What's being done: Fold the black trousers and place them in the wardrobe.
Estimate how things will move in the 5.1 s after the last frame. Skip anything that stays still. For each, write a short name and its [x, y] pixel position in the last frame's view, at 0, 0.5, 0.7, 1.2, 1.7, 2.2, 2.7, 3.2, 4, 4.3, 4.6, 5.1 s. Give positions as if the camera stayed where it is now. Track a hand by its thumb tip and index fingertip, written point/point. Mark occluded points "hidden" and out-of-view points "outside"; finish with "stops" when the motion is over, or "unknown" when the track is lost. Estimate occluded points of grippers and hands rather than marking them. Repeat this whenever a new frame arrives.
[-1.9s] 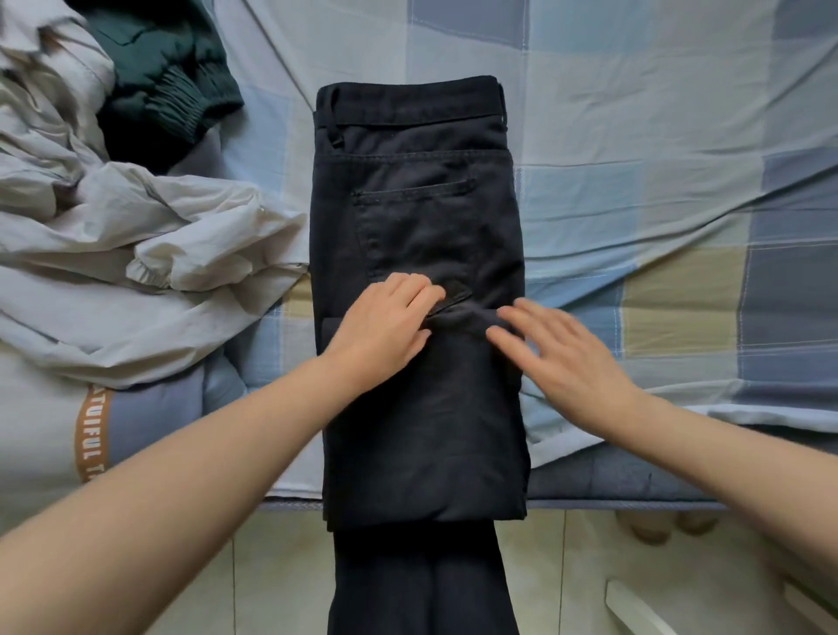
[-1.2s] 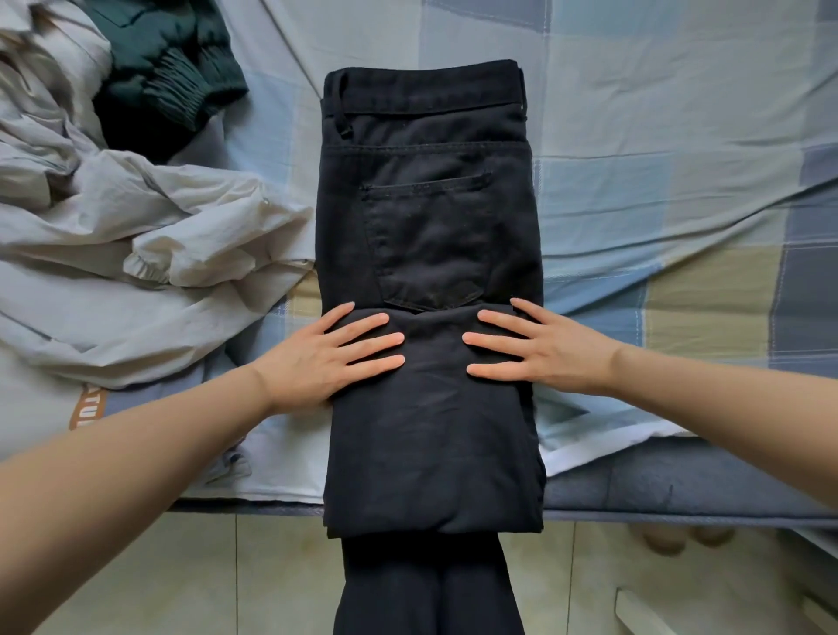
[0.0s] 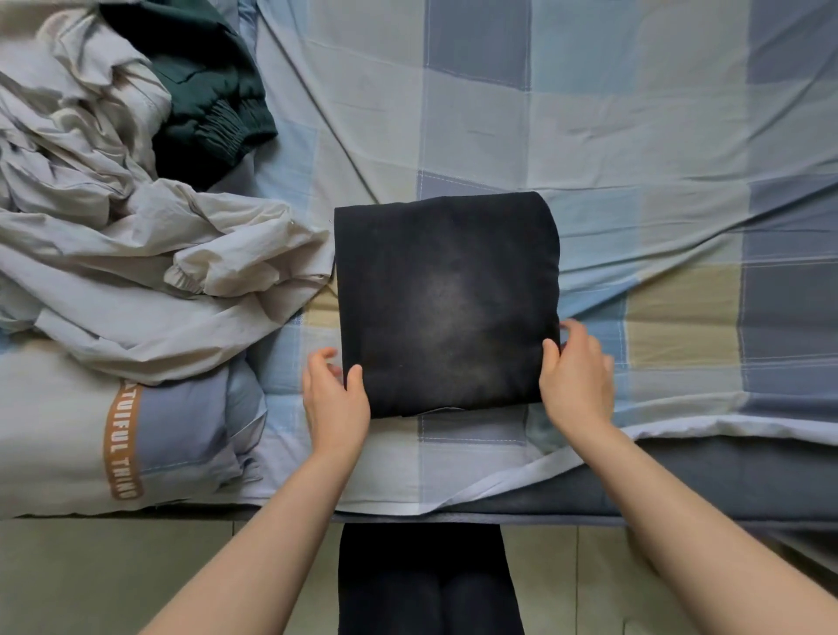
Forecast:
black trousers: [448, 305] [444, 300] [445, 302] [457, 342] [664, 412] hidden hidden hidden hidden hidden hidden outside
left hand: [353, 367]/[338, 354] [406, 322]/[372, 276] [386, 320]/[338, 285] [368, 330]/[352, 326] [527, 421]/[385, 223] unknown
right hand: [549, 339]/[562, 332] [497, 318]/[529, 275] [513, 318]/[553, 287] [584, 327]/[575, 331] outside unknown

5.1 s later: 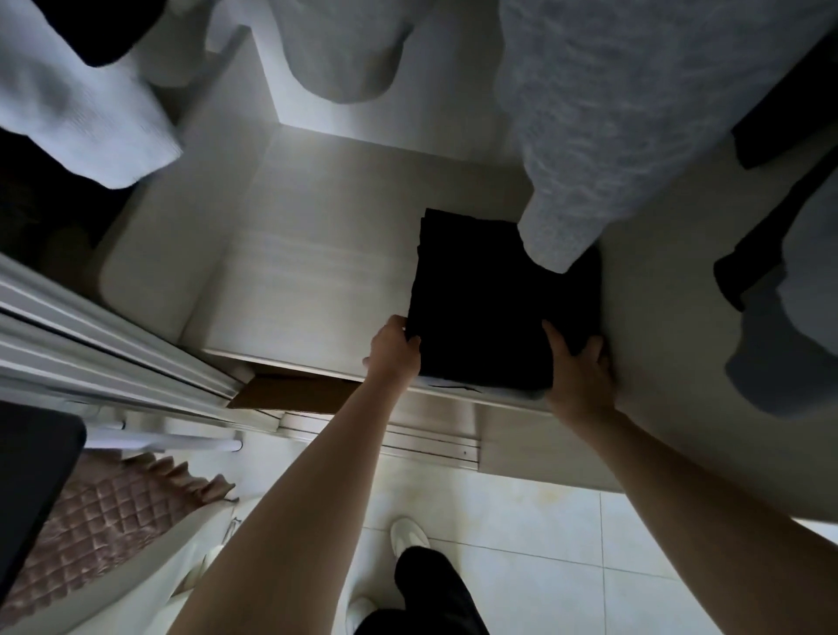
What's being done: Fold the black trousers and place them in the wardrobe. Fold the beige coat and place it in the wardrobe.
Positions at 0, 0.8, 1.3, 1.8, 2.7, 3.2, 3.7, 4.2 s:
left hand: [412, 336]/[410, 325] [381, 452]/[392, 405] outside unknown
right hand: [552, 384]/[552, 319] [546, 460]/[579, 397] outside outside unknown

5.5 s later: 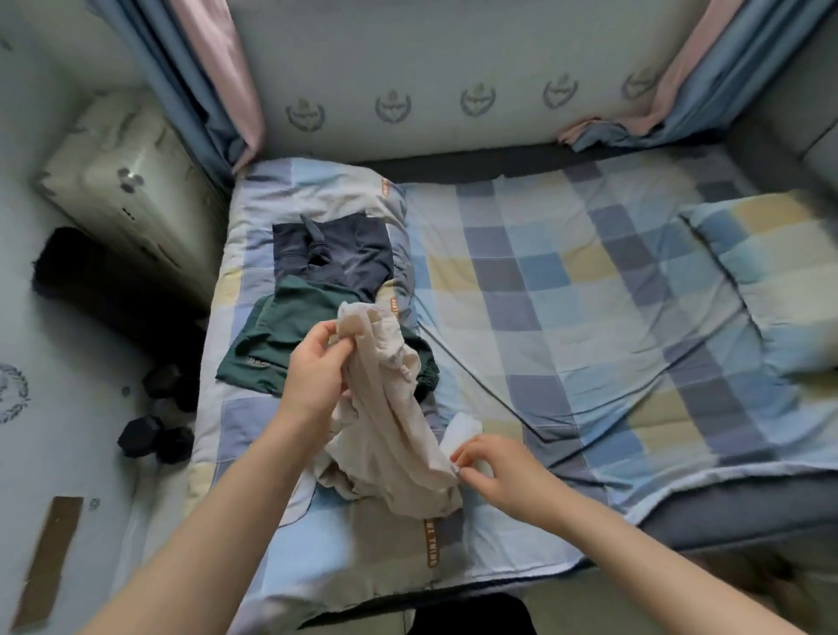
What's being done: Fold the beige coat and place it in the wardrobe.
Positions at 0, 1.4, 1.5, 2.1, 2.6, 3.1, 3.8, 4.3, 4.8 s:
beige coat: [390, 426] outside outside [675, 431] [658, 442] [563, 465] [568, 478] [557, 433] [521, 403]
left hand: [348, 337]/[362, 329] [764, 115]/[799, 121] [794, 32]/outside [603, 440]/[595, 463] [593, 424]/[595, 424] [501, 448]/[489, 446] [485, 456]/[485, 457] [472, 361]/[473, 363] [505, 413]/[485, 408]
right hand: [454, 467]/[451, 468] outside outside [803, 450]/[790, 448] [764, 505]/[775, 507] [635, 418]/[641, 403] [666, 487]/[651, 469] [643, 330]/[637, 337] [592, 407]/[607, 401]

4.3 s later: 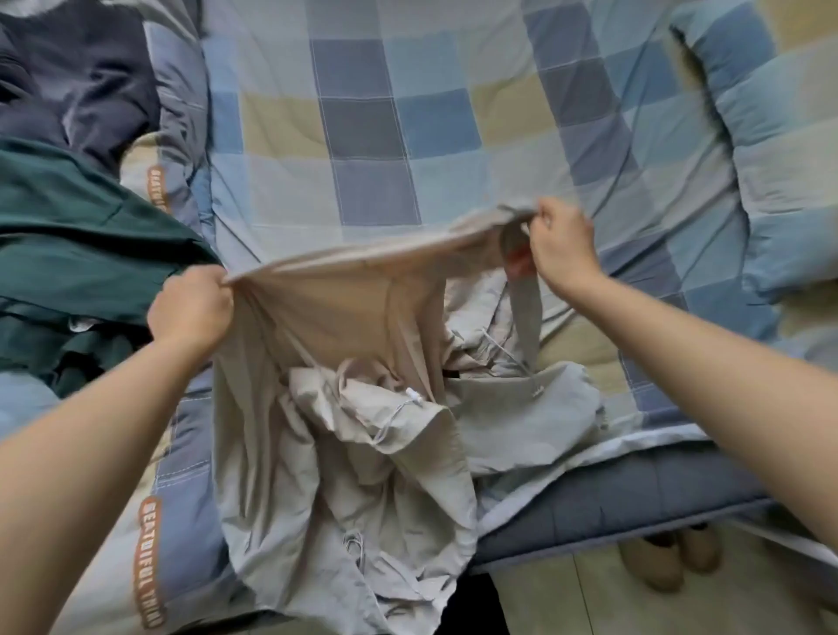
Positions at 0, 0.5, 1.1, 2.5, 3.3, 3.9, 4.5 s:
beige coat: [380, 406] [358, 345] [353, 340] [420, 384] [481, 448] [447, 565] [451, 454]
left hand: [216, 289]/[229, 291] [304, 373]/[280, 361] [288, 341]/[276, 352] [280, 465]/[254, 511] outside outside outside
right hand: [539, 222]/[527, 236] [463, 350]/[491, 338] [467, 431]/[449, 415] [540, 516]/[551, 441] outside outside/[804, 497] outside

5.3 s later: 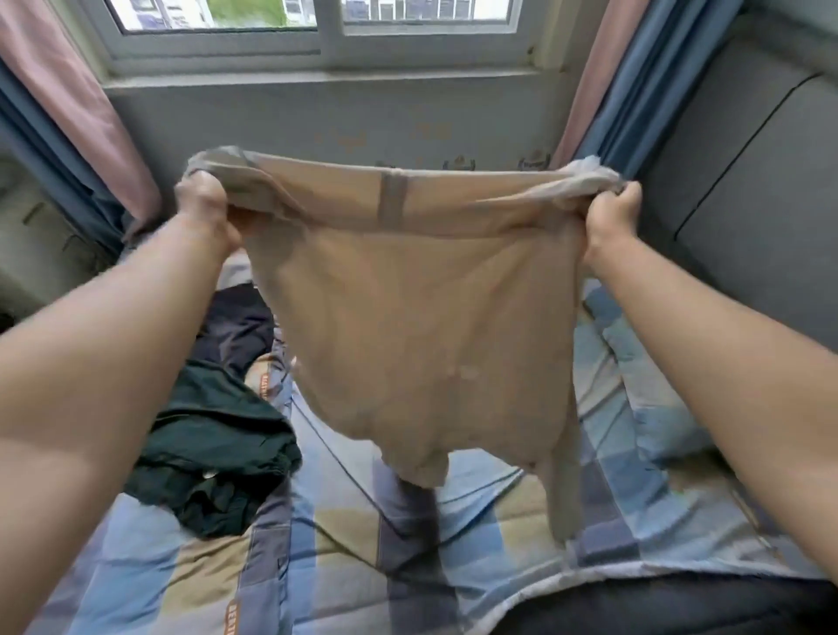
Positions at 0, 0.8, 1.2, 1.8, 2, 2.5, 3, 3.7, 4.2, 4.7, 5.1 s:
beige coat: [419, 308] [407, 405] [418, 450] [430, 473] [432, 473] [433, 453] [435, 440] [437, 426] [427, 431] [425, 428] [424, 423]
left hand: [211, 168]/[248, 163] [272, 483]/[283, 454] [295, 562]/[311, 515] [301, 613]/[304, 605] [337, 562]/[338, 558] [460, 459]/[459, 430] [467, 466]/[458, 426] [467, 464]/[461, 427] [442, 411]/[439, 408] [422, 416]/[425, 410] [390, 384]/[396, 402]
right hand: [600, 196]/[596, 186] [531, 463]/[518, 429] [523, 529]/[507, 505] [540, 595]/[515, 558] [528, 567]/[530, 554] [551, 429]/[542, 440] [565, 395]/[561, 385] [548, 374]/[551, 364] [475, 457]/[473, 458] [503, 375]/[501, 375] [427, 415]/[423, 415]

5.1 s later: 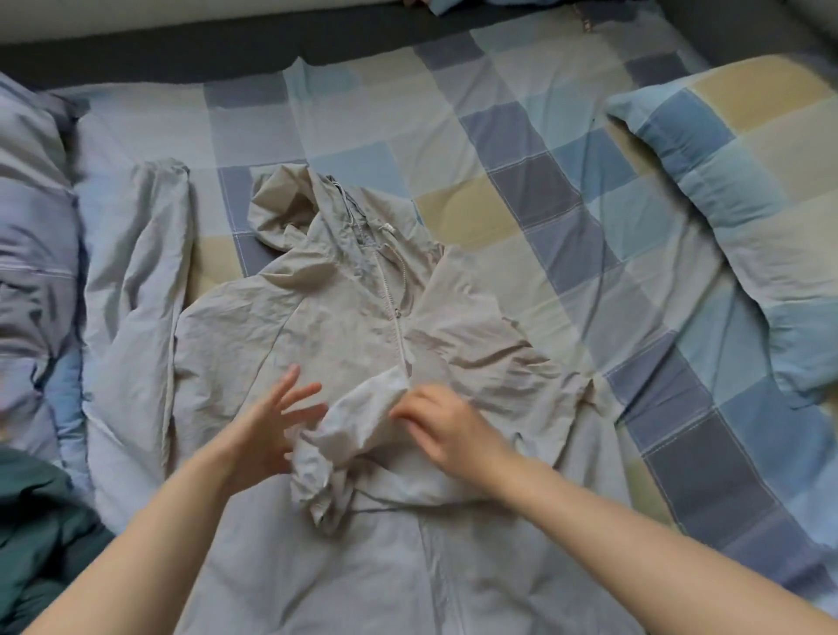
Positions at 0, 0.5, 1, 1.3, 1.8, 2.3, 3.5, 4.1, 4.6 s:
beige coat: [399, 439] [399, 446] [406, 398] [408, 397] [396, 403] [398, 398] [399, 406] [406, 405] [404, 400]
left hand: [301, 363]/[329, 389] [315, 481]/[314, 477] [254, 351]/[261, 352] [277, 406]/[277, 356] [210, 354]/[212, 351] [139, 335]/[145, 320] [242, 330]/[238, 335] [281, 386]/[276, 347] [296, 342]/[295, 304]
right hand: [404, 419]/[394, 416] [429, 337]/[396, 324] [520, 274]/[498, 243] [484, 367]/[477, 334] [386, 413]/[355, 374] [274, 396]/[299, 397] [488, 344]/[483, 337] [519, 356]/[497, 303] [476, 337]/[469, 326]

